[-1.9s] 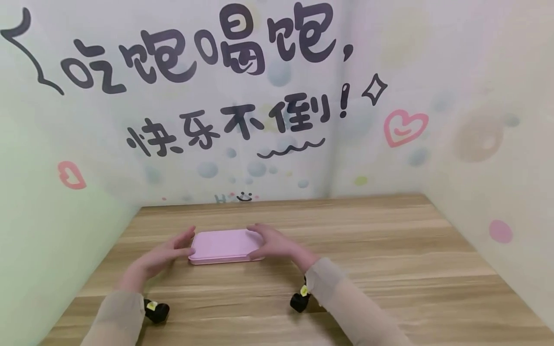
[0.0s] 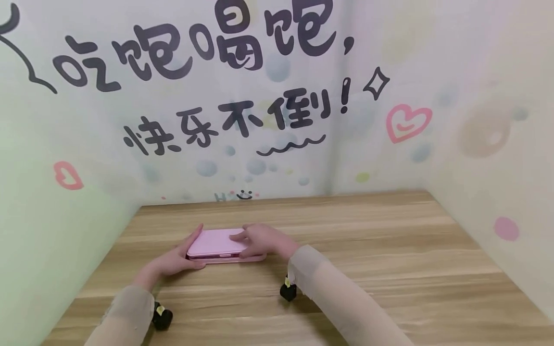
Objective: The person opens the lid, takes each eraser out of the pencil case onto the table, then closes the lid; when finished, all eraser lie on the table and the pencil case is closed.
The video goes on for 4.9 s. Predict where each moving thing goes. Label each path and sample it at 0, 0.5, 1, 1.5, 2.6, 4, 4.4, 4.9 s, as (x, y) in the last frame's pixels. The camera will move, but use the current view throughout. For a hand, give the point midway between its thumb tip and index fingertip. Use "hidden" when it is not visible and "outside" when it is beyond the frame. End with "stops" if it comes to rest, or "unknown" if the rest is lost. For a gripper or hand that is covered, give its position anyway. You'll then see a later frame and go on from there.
pink pencil case: (224, 245) (225, 245) (227, 246) (229, 241) (231, 236) stops
right hand: (234, 246) (241, 245) (251, 238) (256, 215) (265, 217) (252, 234) (249, 238) (248, 241)

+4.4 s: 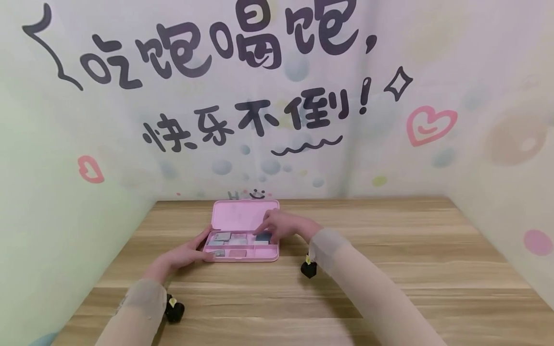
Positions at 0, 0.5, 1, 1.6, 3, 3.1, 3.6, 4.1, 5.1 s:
white eraser: (261, 242) (261, 242) (261, 243) (261, 234) (317, 236) (318, 236) (313, 243) (311, 247) (311, 248)
right hand: (262, 238) (260, 241) (260, 242) (260, 232) (316, 237) (316, 238) (312, 245) (310, 248) (310, 250)

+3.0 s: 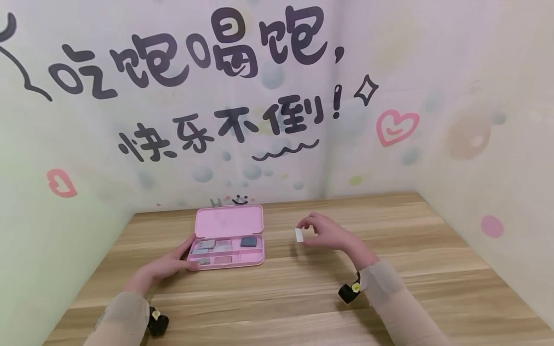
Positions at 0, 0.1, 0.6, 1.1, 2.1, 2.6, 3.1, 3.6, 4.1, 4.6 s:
white eraser: (299, 235) (300, 236) (296, 242) (294, 247) stops
right hand: (298, 236) (299, 237) (295, 245) (293, 248) (293, 250) (293, 250) (293, 249) (276, 233) (252, 236) (249, 242)

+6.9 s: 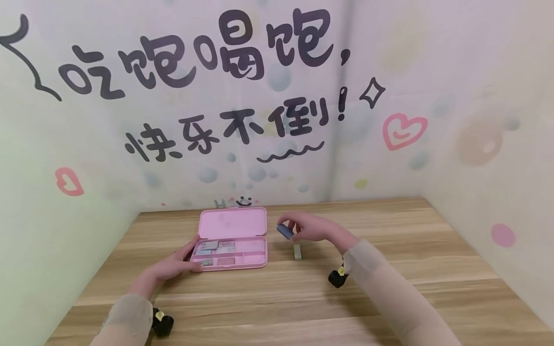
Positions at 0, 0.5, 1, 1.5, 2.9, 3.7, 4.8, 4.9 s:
blue eraser: (285, 232) (300, 233) (309, 239) (312, 242) (312, 250) stops
right hand: (283, 233) (298, 234) (306, 240) (310, 243) (309, 250) (298, 237) (228, 256) (227, 257)

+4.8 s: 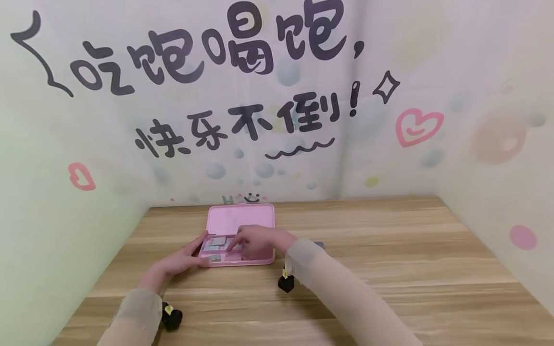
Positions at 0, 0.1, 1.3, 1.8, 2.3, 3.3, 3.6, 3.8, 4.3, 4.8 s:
pink eraser: (233, 258) (233, 258) (231, 253) (244, 245) (271, 243) (319, 246) (335, 245) stops
right hand: (236, 253) (235, 254) (232, 254) (243, 245) (270, 242) (318, 245) (334, 245) (339, 247) (338, 249) (336, 250)

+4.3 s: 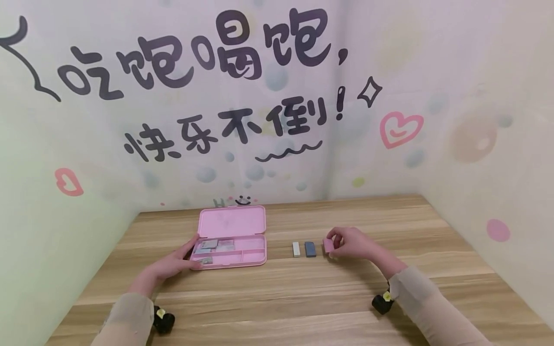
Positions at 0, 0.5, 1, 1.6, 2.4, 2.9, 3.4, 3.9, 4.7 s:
right hand: (327, 247) (325, 249) (325, 249) (324, 250) (291, 234) (232, 244) (211, 256) (204, 258) (204, 258)

